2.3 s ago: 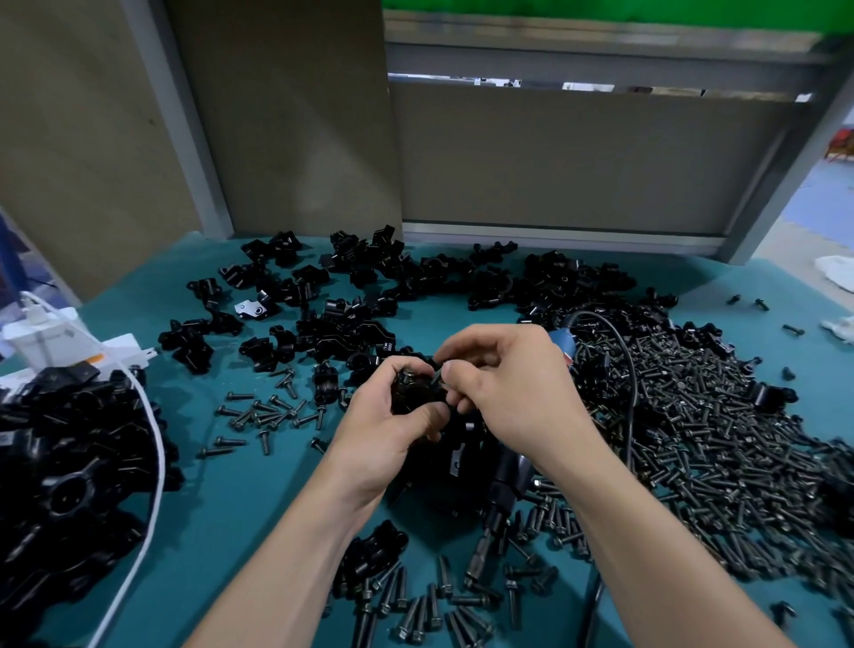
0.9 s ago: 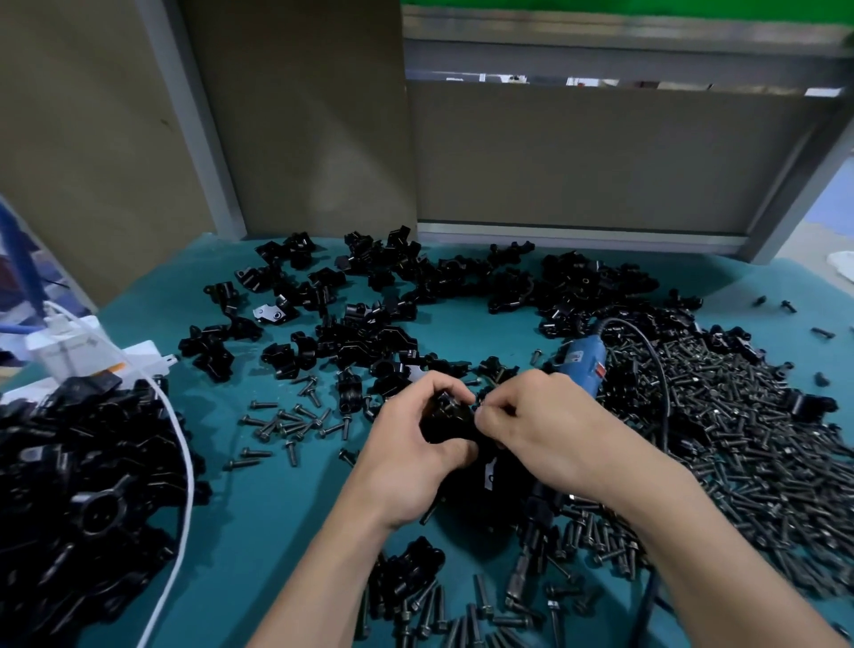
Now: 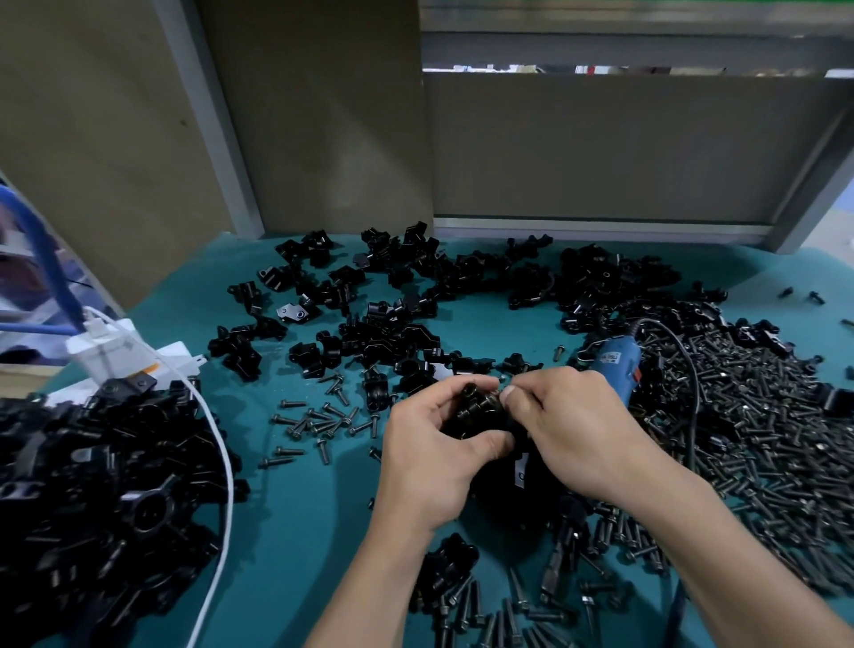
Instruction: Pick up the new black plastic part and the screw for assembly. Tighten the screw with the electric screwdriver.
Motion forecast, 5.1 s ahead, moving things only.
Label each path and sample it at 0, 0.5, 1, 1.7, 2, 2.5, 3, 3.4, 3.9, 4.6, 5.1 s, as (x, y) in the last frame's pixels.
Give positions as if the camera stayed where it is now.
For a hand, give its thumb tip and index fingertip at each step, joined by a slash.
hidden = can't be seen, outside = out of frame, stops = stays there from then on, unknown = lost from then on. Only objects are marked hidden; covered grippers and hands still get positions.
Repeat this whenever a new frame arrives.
blue electric screwdriver: (595, 441) (595, 441) (595, 441) (595, 441) (595, 441) (595, 441) (593, 449) (591, 431) (647, 385) (640, 326) (673, 315)
black plastic clamp assembly: (475, 413) (470, 420) (471, 418) (478, 410) (482, 409) (482, 412) (449, 401) (472, 423) (463, 420) (475, 438) (480, 443)
dark metal screw: (498, 395) (495, 407) (493, 410) (494, 407) (495, 406) (495, 404) (468, 397) hidden hidden hidden hidden
left hand: (509, 442)/(501, 386) (505, 450)/(499, 399) (505, 449)/(508, 400) (509, 441)/(508, 388) (513, 442)/(512, 386) (511, 445)/(511, 390) (488, 416)/(480, 390) (461, 401)/(482, 404) (460, 393)/(478, 396) (471, 421)/(493, 427) (477, 429)/(494, 431)
right hand: (504, 384)/(529, 425) (496, 400)/(506, 420) (497, 394)/(521, 436) (498, 380)/(518, 422) (501, 376)/(519, 416) (501, 381)/(518, 424) (554, 375)/(585, 417) (568, 401)/(623, 422) (636, 339)/(629, 337) (603, 280)/(620, 291) (617, 295)/(644, 281)

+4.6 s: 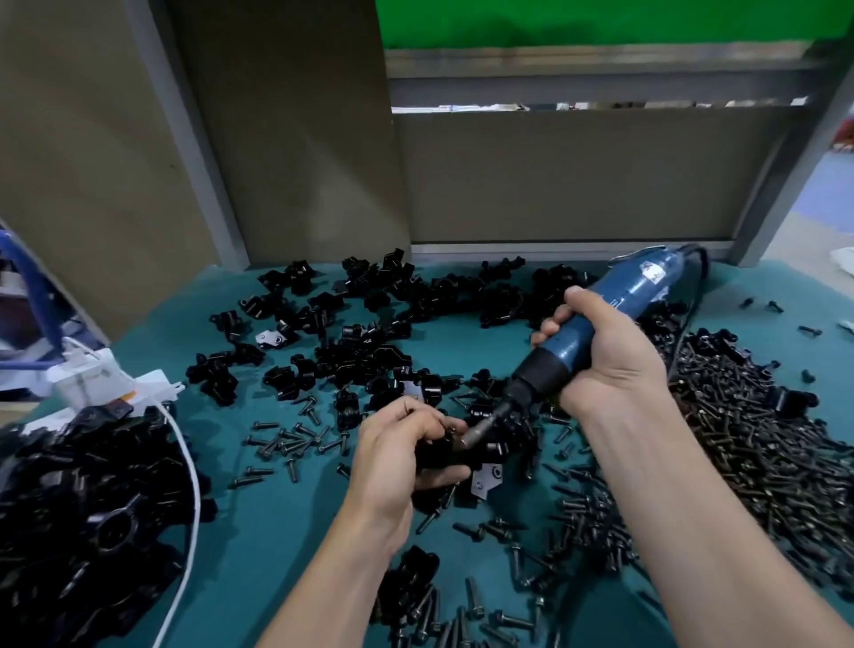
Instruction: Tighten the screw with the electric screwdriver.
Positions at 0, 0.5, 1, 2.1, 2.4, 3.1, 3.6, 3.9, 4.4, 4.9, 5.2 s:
blue electric screwdriver: (582, 335) (611, 324) (597, 315) (591, 328) (598, 318) (592, 327) (605, 326) (601, 331) (602, 332) (590, 333) (589, 331)
left hand: (433, 433)/(449, 437) (439, 441)/(453, 442) (442, 451)/(450, 443) (441, 443)/(452, 444) (441, 442)/(460, 440) (469, 456)/(473, 446) (453, 429)/(473, 436) (442, 419)/(468, 429) (446, 414)/(474, 400) (425, 407)/(458, 423) (425, 406)/(452, 431)
right hand: (550, 295)/(566, 304) (563, 307)/(586, 294) (543, 307)/(571, 298) (538, 316)/(564, 303) (547, 304)/(568, 286) (546, 306)/(572, 294) (555, 307)/(583, 295) (553, 313)/(578, 299) (556, 311)/(579, 302) (540, 314)/(567, 309) (538, 315)/(565, 309)

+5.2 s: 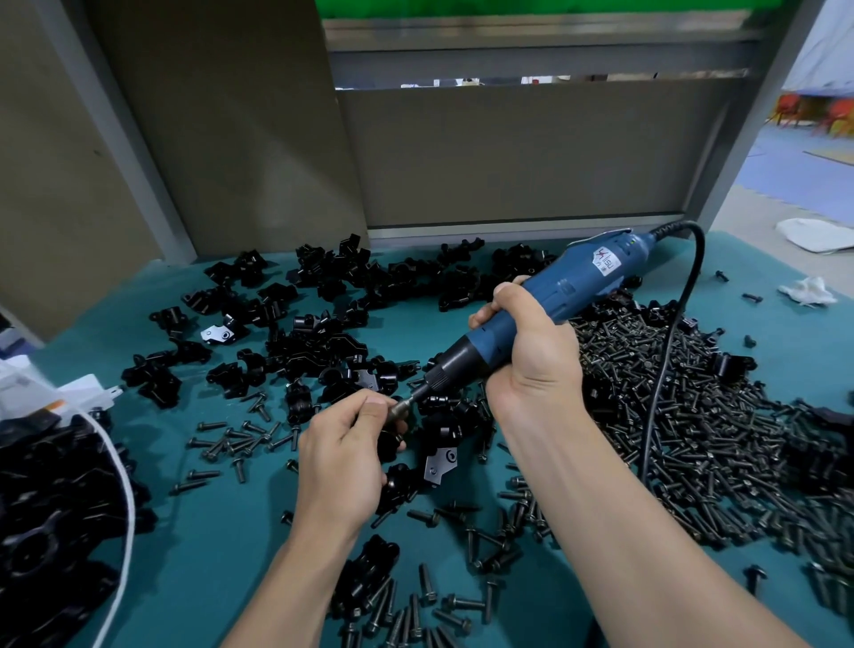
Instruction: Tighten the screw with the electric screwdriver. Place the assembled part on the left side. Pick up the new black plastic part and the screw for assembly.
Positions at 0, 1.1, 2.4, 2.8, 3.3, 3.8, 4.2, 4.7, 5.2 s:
blue electric screwdriver: (530, 307) (527, 317) (530, 429) (505, 445) stops
black plastic clamp assembly: (390, 440) (374, 426) (162, 506) outside outside hidden hidden hidden hidden
black plastic clamp half: hidden hidden hidden hidden hidden hidden hidden (350, 389) (372, 394)
left hand: (375, 395)/(403, 418) (394, 442)/(404, 414) (211, 484)/(175, 477) outside outside (203, 522)/(186, 448) (354, 419)/(315, 361) (344, 405)/(332, 370) (382, 384)/(372, 376)
right hand: (485, 294)/(510, 287) (479, 301)/(505, 294) (495, 396)/(557, 389) outside outside (339, 440)/(357, 379) (410, 397)/(414, 356) (402, 368)/(385, 358) (395, 416)/(377, 345)

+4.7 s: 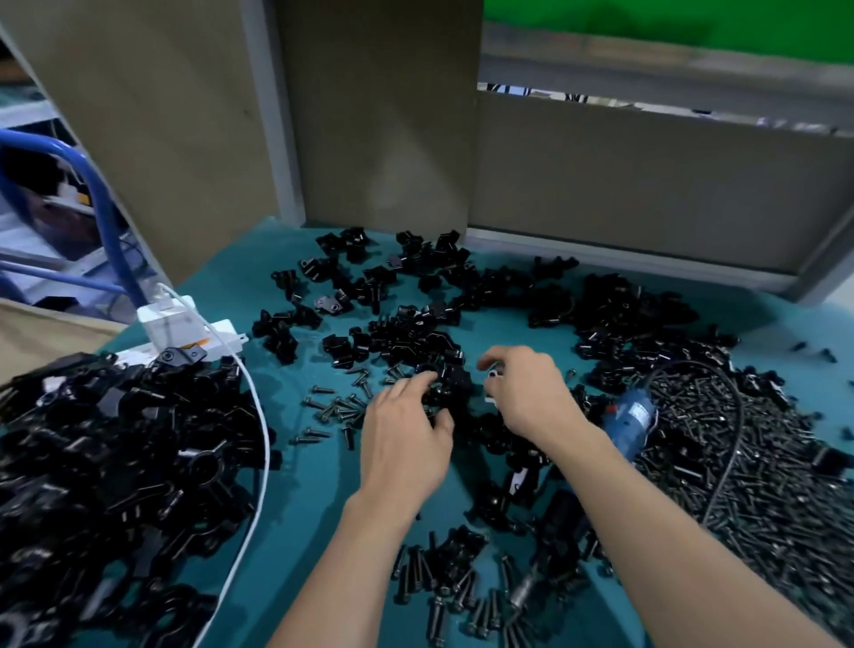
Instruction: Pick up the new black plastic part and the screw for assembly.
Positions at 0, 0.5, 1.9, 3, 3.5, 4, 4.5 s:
black plastic clamp half: (448, 389) (480, 404) (464, 414) (467, 395) (463, 415) (482, 393) (467, 418)
black plastic clamp half: hidden (509, 409) (503, 368) (484, 382) (478, 390) (496, 380) (485, 410)
left hand: (442, 403)/(434, 367) (490, 396)/(485, 389) (468, 406)/(485, 412) (475, 411)/(479, 423) (465, 391)/(505, 392) (484, 378)/(499, 377) (473, 407)/(482, 394)
right hand: (494, 378)/(479, 364) (498, 429)/(492, 361) (522, 370)/(502, 378) (496, 394)/(479, 382) (483, 403)/(475, 370) (485, 393)/(491, 373) (462, 424)/(465, 374)

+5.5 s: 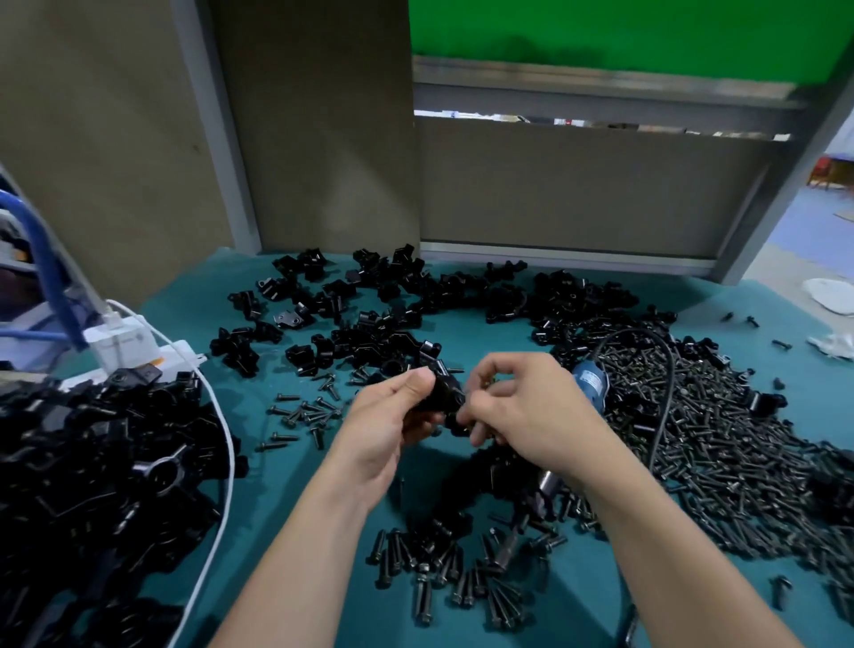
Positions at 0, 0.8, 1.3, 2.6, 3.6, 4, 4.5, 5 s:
black plastic clamp half: (430, 394) (430, 376) (428, 383) (417, 384) stops
black plastic clamp half: (446, 394) (440, 371) (440, 380) (432, 374) (433, 375) stops
dark metal screw: (466, 406) (446, 356) (447, 371) stops
left hand: (432, 372)/(449, 387) (430, 366)/(440, 358) (442, 385)/(437, 361) (437, 382)/(430, 360) (439, 387)/(432, 365) (446, 388)/(442, 365) stops
right hand: (473, 399)/(466, 406) (453, 360)/(445, 355) (455, 357)/(454, 372) (449, 370)/(447, 381) (447, 367)/(451, 394) (449, 371)/(452, 386) (448, 363)/(460, 402) (449, 369)/(459, 402)

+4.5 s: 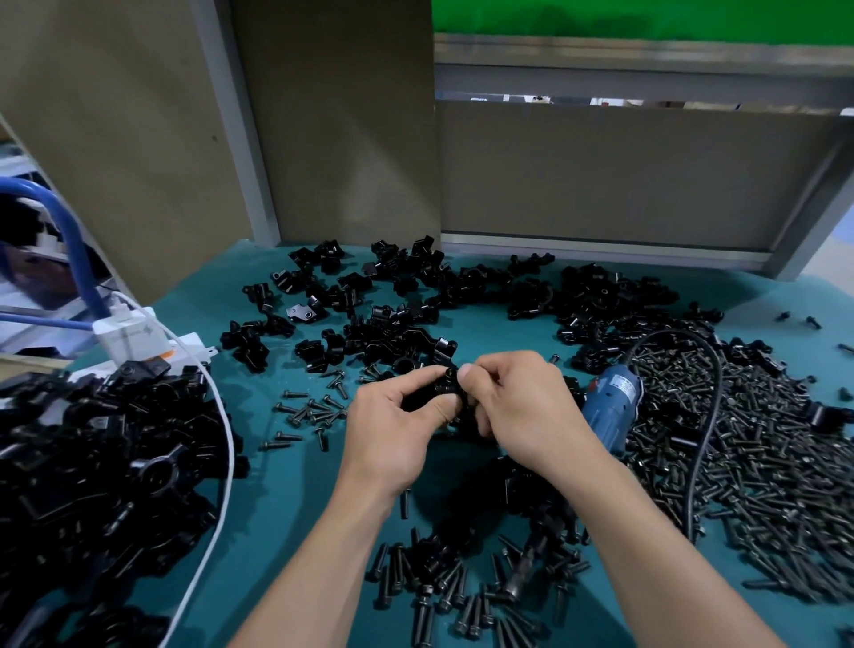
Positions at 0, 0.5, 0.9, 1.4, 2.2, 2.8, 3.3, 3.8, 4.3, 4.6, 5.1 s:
black plastic clamp half: (430, 393) (429, 392) (427, 389) (372, 392) (410, 377) (420, 380) (425, 381) (425, 390) (433, 396) (432, 396) (438, 399)
black plastic clamp half: (448, 383) (448, 382) (444, 380) (384, 373) (428, 377) (438, 380) (442, 383) (441, 384) (447, 393) stops
dark metal screw: (456, 378) (456, 377) (452, 378) (378, 353) hidden hidden hidden hidden hidden hidden hidden
dark metal screw: (404, 504) (404, 504) (404, 504) (425, 455) (458, 376) (452, 374) (457, 378) (452, 383) (454, 380) (456, 382) (460, 387)
left hand: (458, 394)/(452, 366) (457, 390)/(450, 363) (451, 393)/(441, 361) (386, 360)/(388, 371) (429, 390)/(431, 367) (440, 395)/(451, 368) (443, 401)/(453, 374) (451, 410)/(460, 377) (456, 415)/(454, 383) (455, 414)/(458, 388) (462, 421)/(463, 391)
right hand: (461, 364)/(473, 408) (462, 370)/(472, 407) (458, 367)/(466, 406) (395, 483)/(403, 469) (464, 361)/(461, 363) (463, 361)/(453, 360) (469, 362)/(458, 369) (451, 373)/(476, 401) (458, 372)/(488, 416) (460, 383)/(481, 417) (469, 376)/(486, 411)

